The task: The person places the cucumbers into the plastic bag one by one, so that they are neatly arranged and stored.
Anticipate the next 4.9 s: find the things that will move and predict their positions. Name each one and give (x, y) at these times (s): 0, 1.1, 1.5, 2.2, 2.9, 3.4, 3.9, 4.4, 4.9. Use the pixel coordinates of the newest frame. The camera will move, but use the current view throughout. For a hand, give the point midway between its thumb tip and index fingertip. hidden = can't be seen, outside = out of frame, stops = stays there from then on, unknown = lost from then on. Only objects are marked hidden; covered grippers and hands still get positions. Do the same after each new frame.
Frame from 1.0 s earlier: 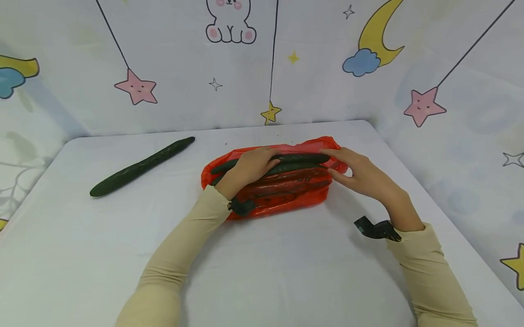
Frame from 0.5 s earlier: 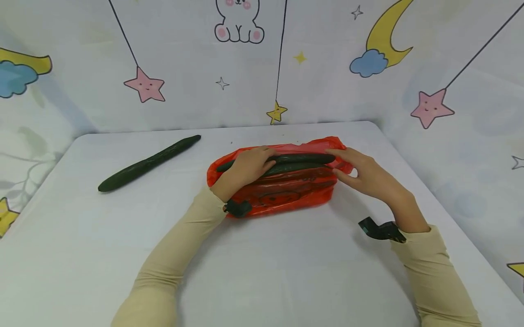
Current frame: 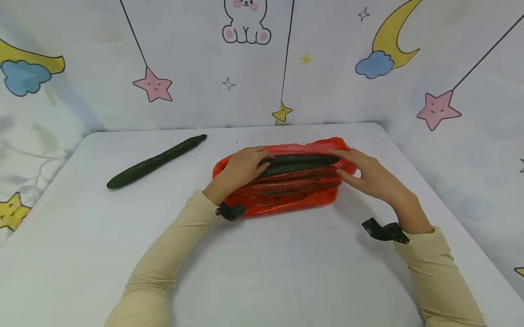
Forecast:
left hand: (273, 162) (241, 170) (223, 161) (195, 156) (172, 156) (163, 158) (163, 158) (162, 155) (166, 151)

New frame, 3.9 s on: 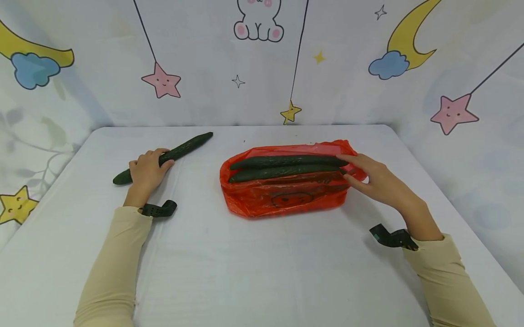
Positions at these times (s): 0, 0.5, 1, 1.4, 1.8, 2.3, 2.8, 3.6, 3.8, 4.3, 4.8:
thick dark green cucumber: (163, 158) (164, 157) (170, 153) (175, 147) (181, 144) (192, 142) (206, 142) (235, 154) (245, 155) (268, 158) (289, 161)
left hand: (170, 155) (169, 153) (174, 148) (180, 144) (186, 142) (198, 140) (210, 142) (239, 154) (248, 154) (269, 157) (288, 158)

